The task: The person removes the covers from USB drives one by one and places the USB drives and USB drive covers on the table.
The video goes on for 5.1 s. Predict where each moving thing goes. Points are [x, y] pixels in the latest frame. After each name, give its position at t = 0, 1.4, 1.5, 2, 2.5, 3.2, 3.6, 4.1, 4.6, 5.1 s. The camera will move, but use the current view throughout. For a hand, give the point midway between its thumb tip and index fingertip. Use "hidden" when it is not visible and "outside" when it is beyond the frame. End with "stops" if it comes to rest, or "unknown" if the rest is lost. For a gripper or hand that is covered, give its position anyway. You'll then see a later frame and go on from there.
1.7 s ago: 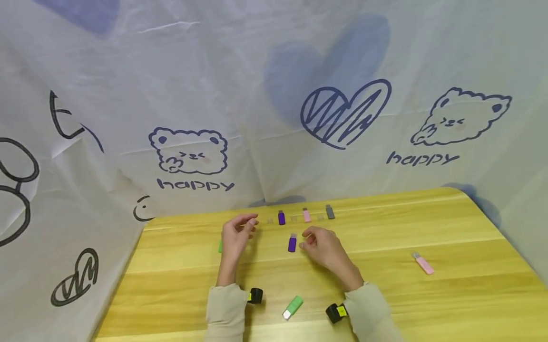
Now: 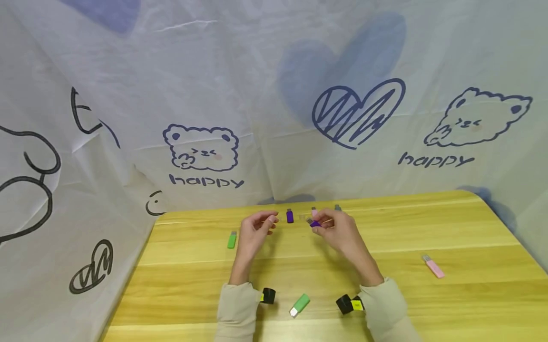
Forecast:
purple USB drive: [315, 224] [305, 224] [305, 224] [304, 226] [302, 225] [303, 226] [302, 231] [294, 228] [274, 217] [268, 218]
clear USB drive cover: [308, 220] [300, 218] [300, 218] [300, 220] [298, 220] [299, 219] [288, 214] [260, 209] [249, 208] [246, 208]
left hand: [273, 213] [296, 215] [296, 216] [296, 217] [294, 216] [295, 214] [283, 211] [259, 207] [248, 205] [245, 206]
right hand: [309, 224] [301, 221] [301, 221] [300, 223] [299, 223] [301, 224] [299, 228] [289, 223] [272, 210] [267, 209]

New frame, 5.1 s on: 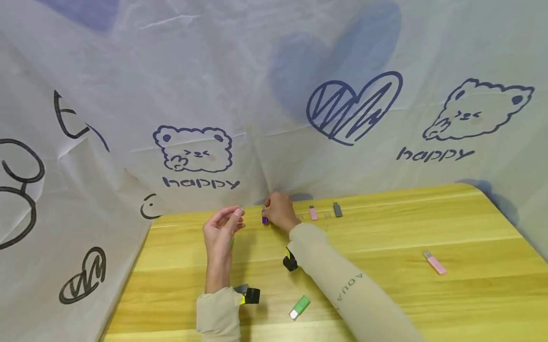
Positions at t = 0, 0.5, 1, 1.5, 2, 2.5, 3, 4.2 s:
purple USB drive: [265, 219] [258, 219] [254, 220] [255, 225] [261, 224] stops
clear USB drive cover: [241, 209] [235, 211] [231, 211] [234, 213] [241, 218] [251, 223] [253, 224] hidden
left hand: [240, 207] [234, 207] [230, 207] [233, 209] [240, 214] [251, 217] [253, 219] [257, 218]
right hand: [264, 209] [265, 212] [256, 217] [255, 224] [258, 220] [293, 213] [336, 223] [421, 242]

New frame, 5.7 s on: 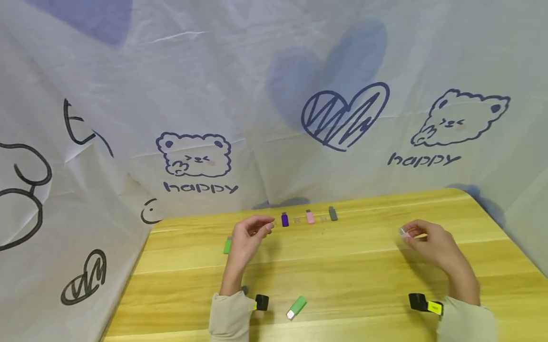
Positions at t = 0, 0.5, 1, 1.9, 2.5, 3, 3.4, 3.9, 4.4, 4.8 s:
pink USB drive: [408, 237] [371, 224] [353, 222] [318, 234] [314, 237] [313, 237] [314, 237] [324, 236] [350, 232] [344, 241]
clear USB drive cover: [403, 232] [367, 220] [348, 218] [311, 229] [307, 231] [307, 231] [307, 232] [282, 222] [289, 225] [295, 228]
left hand: [271, 220] [283, 222] [287, 221] [299, 225] [304, 228] [303, 227] [303, 227] [281, 219] [287, 222] [292, 225]
right hand: [394, 231] [361, 220] [344, 219] [312, 228] [308, 232] [308, 233] [308, 233] [321, 231] [342, 224] [339, 233]

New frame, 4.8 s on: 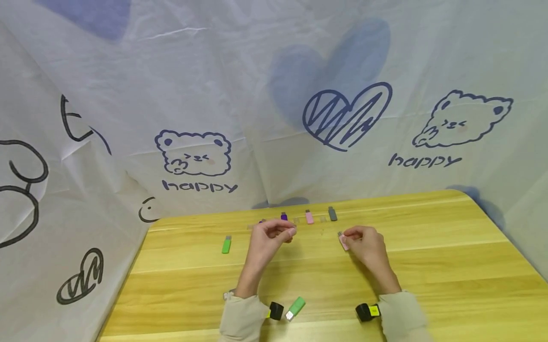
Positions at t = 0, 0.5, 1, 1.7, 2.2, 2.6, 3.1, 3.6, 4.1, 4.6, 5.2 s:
clear USB drive cover: [295, 229] [311, 239] [321, 243] [335, 245] stops
green USB drive: [296, 307] [296, 307] [296, 307] [296, 307] [296, 307] [296, 307] [296, 307] [296, 307] [296, 307] [292, 307] [296, 294]
clear USB drive cover: [289, 315] [289, 315] [289, 315] [289, 315] [289, 315] [289, 315] [289, 315] [289, 315] [289, 315] [289, 315] [291, 295]
left hand: [292, 226] [308, 235] [316, 237] [330, 239] [327, 236] [317, 237] [295, 228] [280, 225] [268, 222] stops
right hand: [339, 234] [341, 237] [346, 230] [353, 228] [352, 229] [348, 228] [334, 228] [303, 247] [286, 286] [287, 305] [291, 288]

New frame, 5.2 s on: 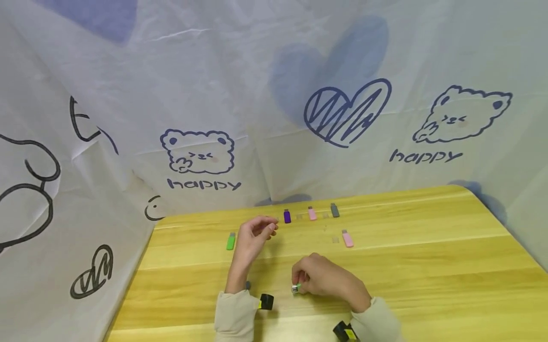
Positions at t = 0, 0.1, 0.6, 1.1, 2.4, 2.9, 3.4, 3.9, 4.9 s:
green USB drive: [300, 288] [300, 278] [309, 247] [309, 240] [317, 238] [325, 235] [317, 241] stops
clear USB drive cover: [295, 289] [295, 278] [303, 245] [303, 237] [285, 231] [283, 230] [284, 232] [285, 232] [308, 240]
left hand: [274, 220] [275, 221] [288, 224] [300, 232] [282, 228] [281, 226] [281, 227] [282, 229] [305, 233]
right hand: [294, 282] [295, 274] [301, 243] [304, 235] [313, 234] [318, 227] [311, 231] [313, 232] [342, 216]

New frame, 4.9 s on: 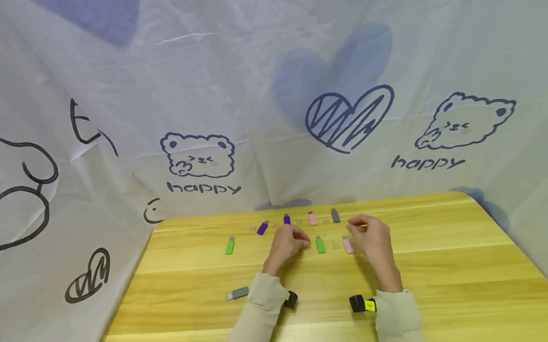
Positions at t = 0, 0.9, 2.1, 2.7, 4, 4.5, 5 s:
gray USB drive: [239, 293] [239, 293] [239, 293] [236, 293] [279, 243] [287, 235] [285, 236]
left hand: [305, 238] [292, 232] [208, 221] [200, 229] [242, 222] [268, 225] [278, 228]
right hand: [343, 221] [340, 223] [255, 259] [231, 285] [275, 240] [285, 233] [283, 233]

